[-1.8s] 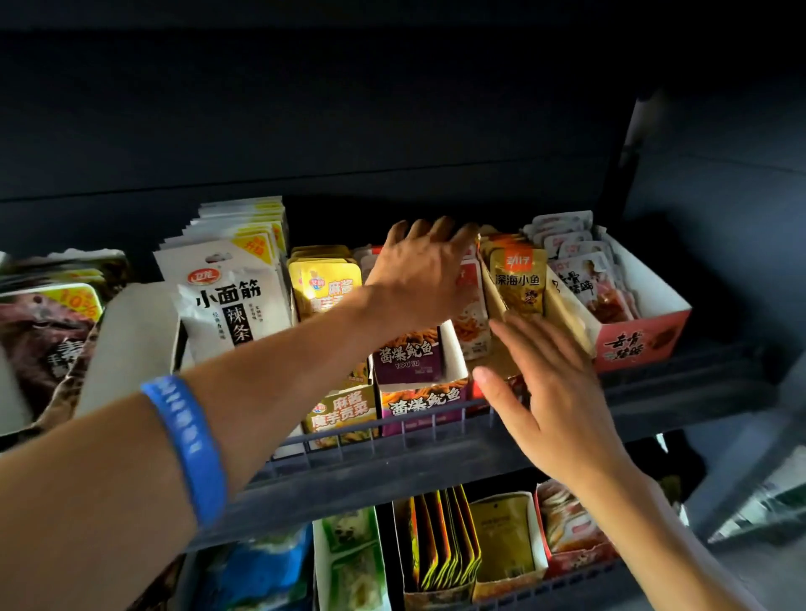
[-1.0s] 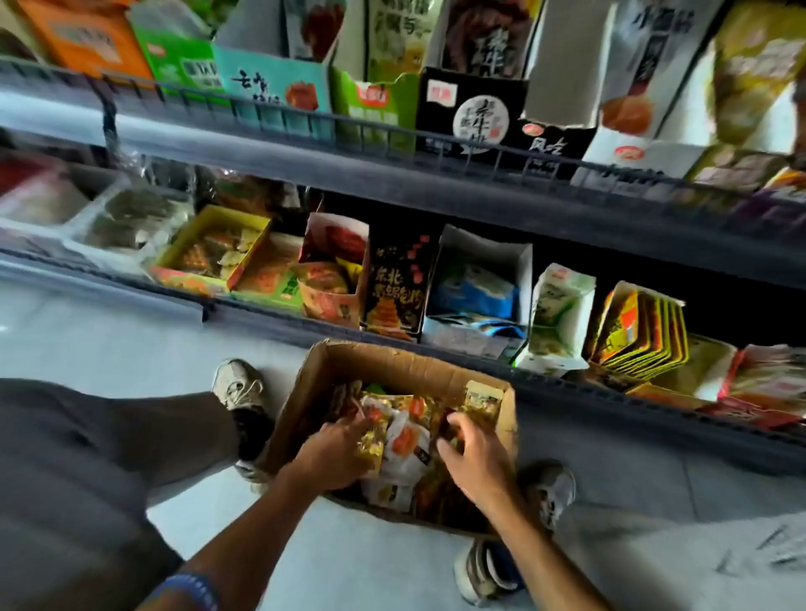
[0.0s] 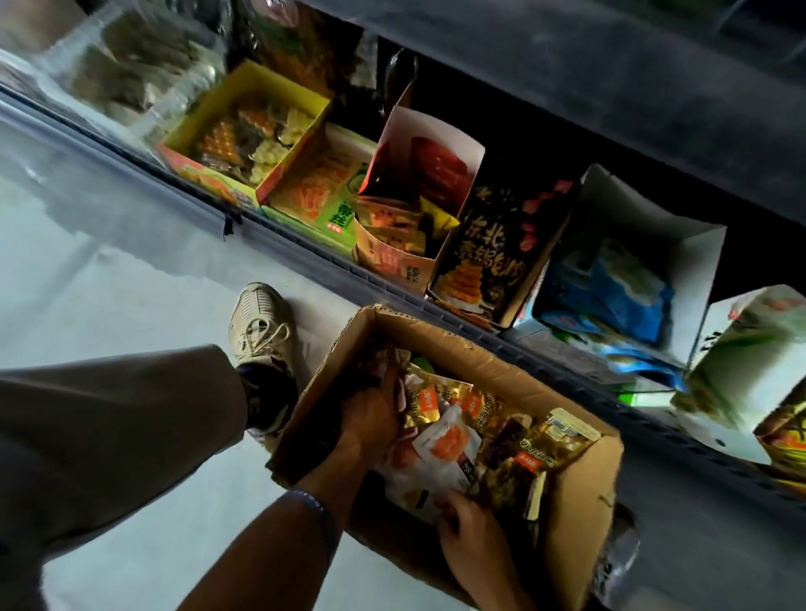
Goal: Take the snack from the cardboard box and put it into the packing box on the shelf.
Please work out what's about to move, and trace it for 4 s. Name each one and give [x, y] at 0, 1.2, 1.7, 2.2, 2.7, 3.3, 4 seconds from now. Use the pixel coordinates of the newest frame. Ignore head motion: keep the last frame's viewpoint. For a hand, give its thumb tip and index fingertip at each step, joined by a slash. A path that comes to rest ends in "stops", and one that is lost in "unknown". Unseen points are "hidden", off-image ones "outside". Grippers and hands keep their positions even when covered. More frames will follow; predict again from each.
pink and white snack packet: hidden [621, 437] [595, 500] hidden hidden hidden hidden
yellow konjac snack packet: hidden outside [658, 559] hidden hidden hidden hidden
purple and white squid snack packet: hidden [490, 490] [483, 442] hidden hidden hidden hidden
purple and white squid snack packet: hidden [466, 599] [498, 590] hidden hidden hidden hidden
left hand: [409, 408]/[389, 356] [484, 529]/[510, 439] [541, 459]/[540, 422] unknown
right hand: [437, 512]/[430, 489] [644, 434]/[621, 410] [637, 474]/[663, 429] unknown

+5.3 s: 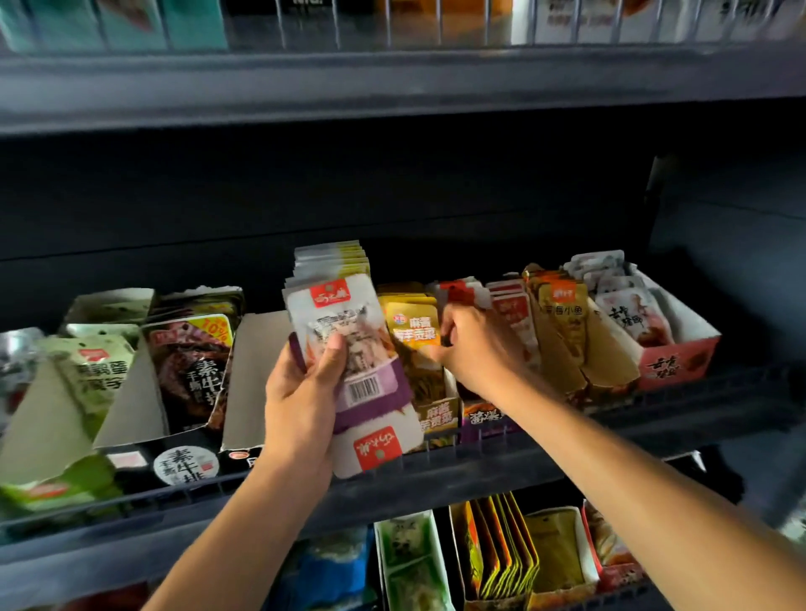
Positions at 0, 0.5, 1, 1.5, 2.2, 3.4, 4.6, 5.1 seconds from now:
yellow konjac snack packet: [413, 338] [418, 322] [418, 322] [418, 322] [418, 322] [418, 322] hidden hidden
purple and white squid snack packet: [349, 349] [447, 352] [463, 375] [495, 287] hidden hidden hidden hidden
purple and white squid snack packet: [374, 441] [415, 437] [446, 433] [399, 387] [435, 351] [481, 355] hidden hidden
left hand: [346, 342]/[344, 333] [412, 376]/[411, 358] [438, 384]/[467, 367] [377, 364]/[380, 341] [411, 373]/[398, 363] [409, 443]/[427, 402] outside outside
right hand: [429, 340]/[445, 326] [449, 336]/[460, 328] [447, 387]/[464, 340] [515, 264]/[519, 253] [461, 380]/[455, 365] [449, 431]/[487, 426] outside outside

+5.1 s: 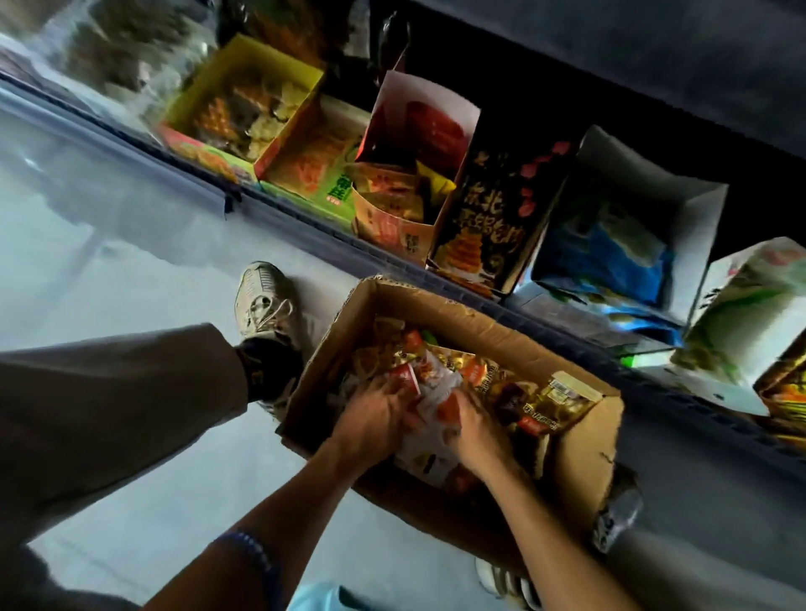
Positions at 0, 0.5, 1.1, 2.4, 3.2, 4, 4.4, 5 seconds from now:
bunch of white spicy strip packets: [431, 422] [431, 422] [437, 456] [459, 408] [447, 394] [440, 427] [437, 398] [617, 359]
black vegetarian steak packet: hidden hidden hidden hidden [529, 400] [512, 421] [533, 461] [506, 473]
left hand: [427, 415]/[423, 401] [446, 411]/[447, 382] [422, 434]/[419, 404] [449, 433]/[441, 400] [458, 380]/[452, 350] [460, 418]/[443, 391] [449, 406]/[436, 376] [613, 482]/[579, 380]
right hand: [446, 432]/[455, 385] [480, 433]/[458, 415] [481, 429]/[461, 415] [543, 398]/[512, 398] [474, 440]/[498, 395] [489, 460]/[499, 437] [590, 449]/[575, 443] [725, 434]/[608, 362]

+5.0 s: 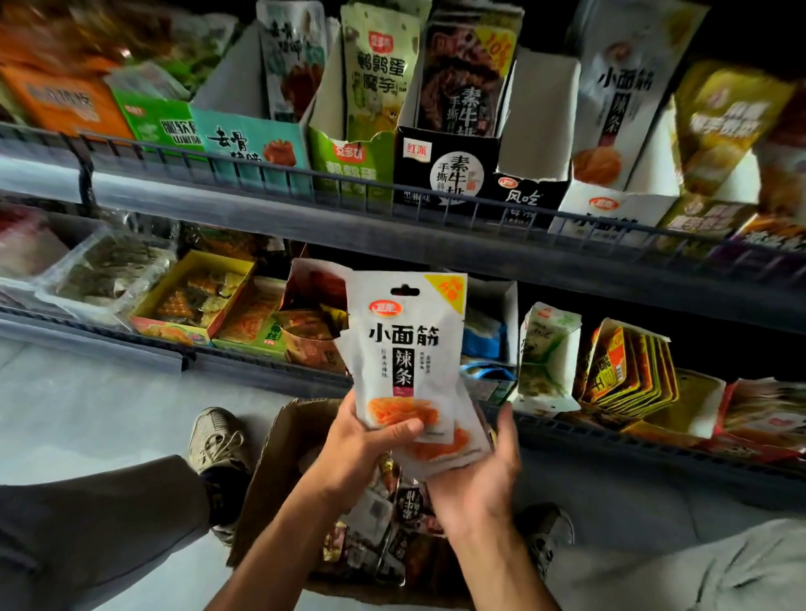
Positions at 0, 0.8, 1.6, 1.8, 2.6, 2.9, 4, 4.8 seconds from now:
bunch of white spicy strip packets: [405, 365] [437, 405] [461, 397] [479, 407] [480, 353] [568, 256] [642, 109] [659, 100]
white kelp snack packet: hidden hidden [370, 366] [328, 406] hidden hidden hidden hidden
left hand: [426, 430]/[417, 394] [433, 444]/[414, 389] [372, 387]/[377, 370] [327, 420]/[329, 408] [468, 411]/[467, 354] [561, 321]/[572, 240] [599, 140]/[587, 56] [453, 358]/[447, 309]
right hand: [497, 402]/[445, 387] [481, 389]/[483, 377] [476, 398]/[469, 386] [498, 400]/[493, 385] [484, 399]/[478, 361] [566, 301]/[595, 242] [652, 134]/[721, 67] [476, 405]/[481, 374]

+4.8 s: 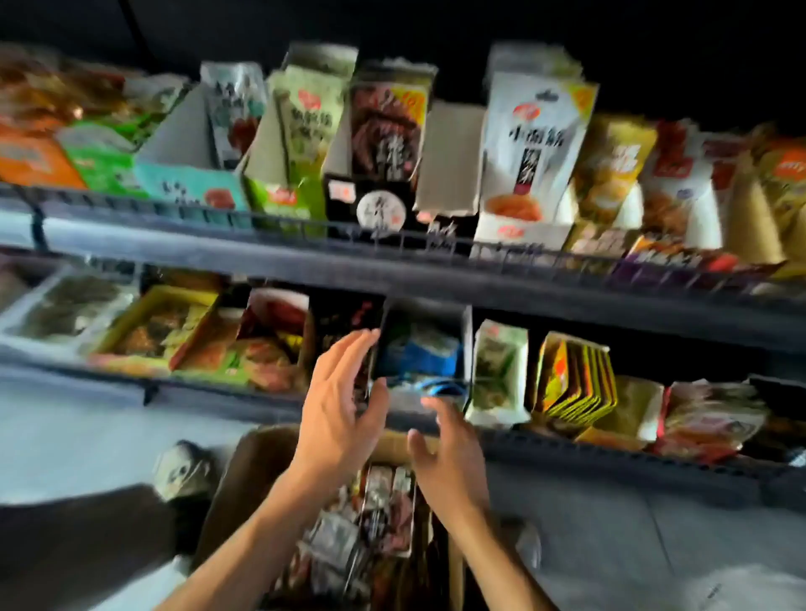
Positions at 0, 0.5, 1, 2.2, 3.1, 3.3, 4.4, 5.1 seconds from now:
white kelp snack packet: hidden [272, 525] [272, 525] [255, 551] [253, 493] [253, 493] [257, 479] [263, 474]
white kelp snack packet: [334, 539] [334, 539] [304, 529] [266, 534] hidden hidden hidden hidden
white kelp snack packet: hidden hidden hidden hidden hidden hidden [337, 576] [335, 451]
black vegetarian steak packet: [388, 508] [388, 508] [373, 492] [332, 497] [278, 491] [278, 493] hidden hidden
black vegetarian steak packet: hidden hidden hidden hidden [334, 570] [329, 568] [287, 495] [295, 487]
left hand: [382, 383]/[375, 338] [298, 574]/[297, 574] [301, 518]/[273, 533] [266, 535]/[256, 516] [276, 501]/[275, 507] [275, 503]/[275, 506] [281, 494]/[282, 497] [288, 485]/[289, 485]
right hand: [412, 426]/[418, 396] [360, 573]/[354, 564] [349, 565]/[340, 523] [344, 545]/[318, 499] [344, 559]/[345, 535] [337, 561]/[344, 533] [338, 505]/[342, 483] [342, 450]/[343, 447]

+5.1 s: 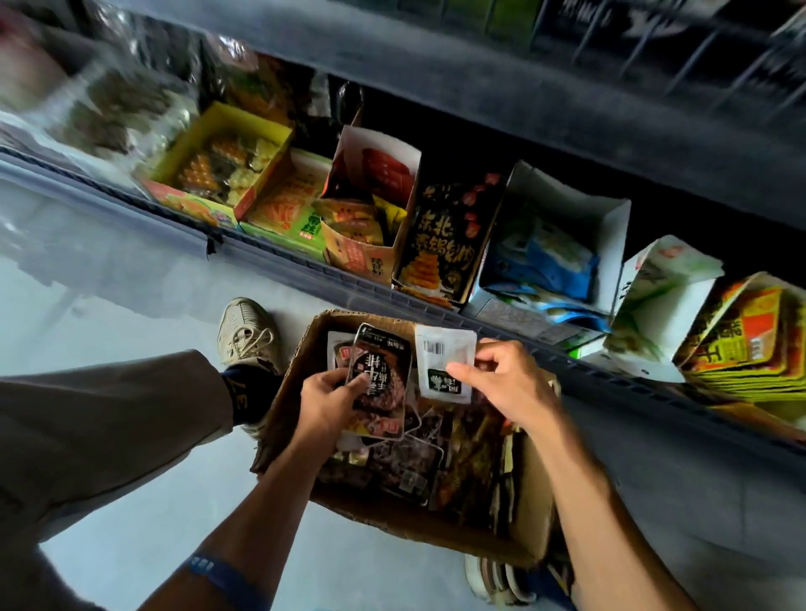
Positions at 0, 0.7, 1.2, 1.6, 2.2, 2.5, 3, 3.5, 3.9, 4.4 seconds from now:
white kelp snack packet: [339, 353] [559, 79] outside outside outside outside outside outside outside outside
white kelp snack packet: [445, 364] [791, 290] hidden outside outside outside hidden hidden hidden hidden
black vegetarian steak packet: hidden [582, 109] outside outside outside outside outside outside outside outside
black vegetarian steak packet: [378, 380] [594, 235] outside outside outside outside outside outside outside outside
left hand: [370, 376]/[371, 377] [611, 218]/[621, 223] outside outside outside outside outside outside outside outside
right hand: [449, 362]/[448, 357] [671, 328]/outside unknown

